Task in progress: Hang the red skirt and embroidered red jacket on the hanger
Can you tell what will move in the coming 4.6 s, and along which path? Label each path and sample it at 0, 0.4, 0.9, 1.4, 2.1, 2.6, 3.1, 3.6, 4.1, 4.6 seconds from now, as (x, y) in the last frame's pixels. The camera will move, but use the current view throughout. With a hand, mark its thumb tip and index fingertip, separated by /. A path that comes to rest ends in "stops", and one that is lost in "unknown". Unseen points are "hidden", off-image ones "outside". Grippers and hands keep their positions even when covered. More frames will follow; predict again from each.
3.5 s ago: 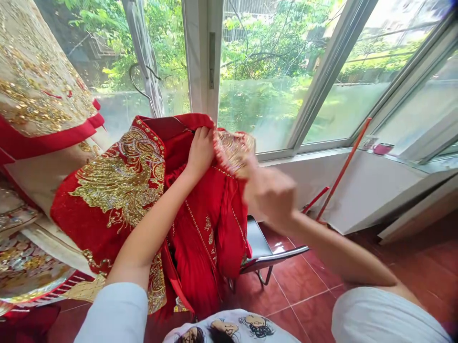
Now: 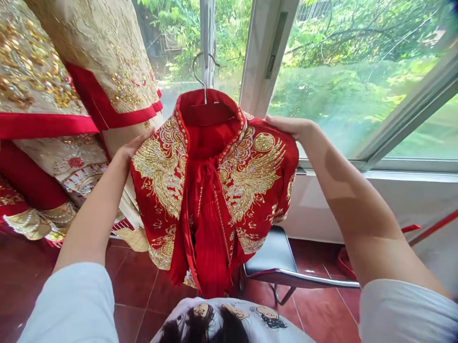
red jacket with gold embroidery: (228, 181) (224, 181) (235, 174) (213, 177) (215, 171) (215, 179) stops
left hand: (156, 128)/(164, 143) (150, 176)/(125, 161) (175, 217)/(176, 221) unknown
right hand: (257, 116)/(251, 126) (279, 145)/(282, 140) (240, 208)/(255, 191) (201, 204)/(198, 185) (243, 244)/(247, 243) (222, 271)/(221, 257) (221, 265)/(222, 253) (218, 268)/(221, 250) (221, 262)/(221, 252) (220, 262)/(222, 250)

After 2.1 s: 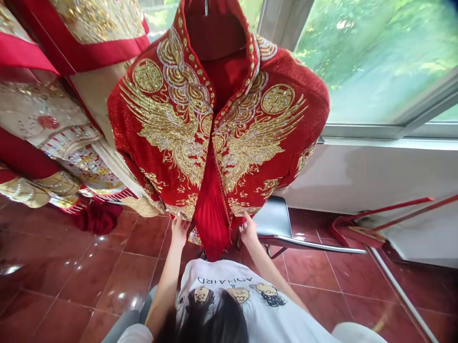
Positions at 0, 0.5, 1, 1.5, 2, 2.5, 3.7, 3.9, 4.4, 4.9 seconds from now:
red jacket with gold embroidery: (218, 138) (218, 148) stops
left hand: (181, 213)/(181, 217) (210, 236)/(206, 227) (207, 233)/(201, 223) (210, 231)/(203, 219) (213, 229)/(205, 217) (211, 228)/(201, 217) (213, 231)/(208, 222) (214, 230)/(208, 220) (212, 230)/(208, 218) (209, 230)/(205, 219)
right hand: (244, 213)/(248, 213) (222, 238)/(221, 226) (221, 233)/(223, 222) (218, 236)/(222, 220) (221, 231)/(222, 222) (220, 230)/(223, 219) (219, 228)/(220, 222) (219, 225)/(220, 220) (226, 233)/(237, 220) (216, 230)/(210, 218)

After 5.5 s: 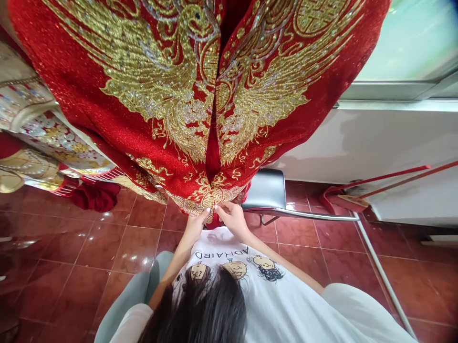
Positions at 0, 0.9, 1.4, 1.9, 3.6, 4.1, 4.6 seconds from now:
red jacket with gold embroidery: (218, 114) (219, 110) (220, 109) (222, 110) hidden (236, 107) (219, 113)
left hand: (210, 208)/(206, 197) (212, 195)/(204, 191) stops
right hand: (214, 207)/(218, 214) (212, 197)/(218, 199) (213, 199)/(218, 203) (213, 194)/(216, 197) unknown

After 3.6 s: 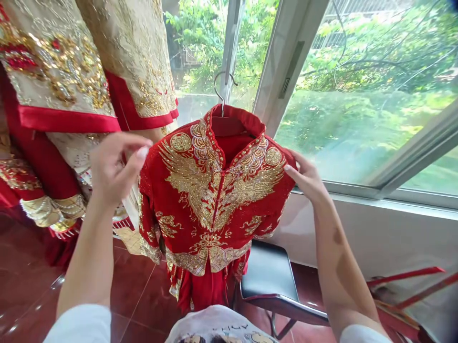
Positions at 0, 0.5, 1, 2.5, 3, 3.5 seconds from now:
red jacket with gold embroidery: hidden (237, 191) (229, 198) (218, 191) (218, 191) (221, 195)
left hand: (143, 151)/(153, 147) (182, 164)/(168, 151) (197, 122)/(191, 138) (168, 177)/(156, 164) (207, 177)/(202, 179) (215, 176)/(216, 187)

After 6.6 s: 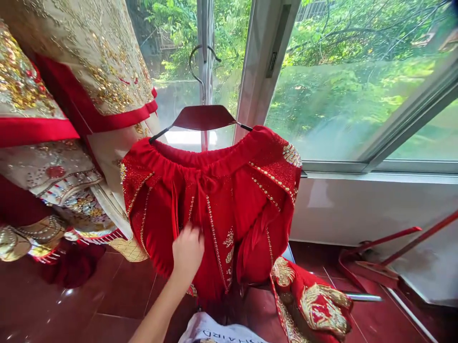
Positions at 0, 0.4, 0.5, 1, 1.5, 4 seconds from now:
red pleated skirt: (213, 214) (213, 214) (213, 214) (209, 230) (210, 226) (210, 249)
left hand: (197, 236)/(200, 237) (206, 250)/(202, 254) (197, 201)/(195, 198) (200, 237)/(212, 226) (198, 202)/(201, 194) (116, 195)/(120, 195)

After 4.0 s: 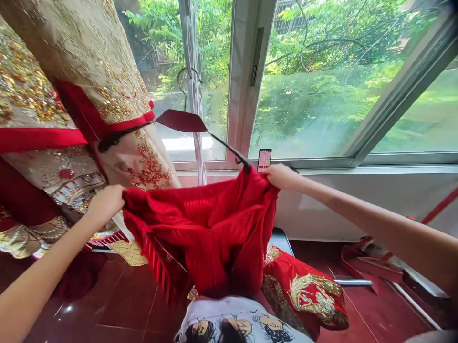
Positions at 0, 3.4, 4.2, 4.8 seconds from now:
red pleated skirt: (204, 238) (210, 223) (212, 219) (199, 221)
dark red hanger with metal hook: (182, 121) (195, 120) (197, 122) (192, 123)
left hand: (119, 193)/(123, 194) (162, 150)/(153, 148) (158, 149)/(152, 150) (136, 177)/(131, 184)
right hand: (271, 174)/(267, 181) (261, 128)/(264, 146) (257, 142)/(248, 143) (193, 130)/(204, 130)

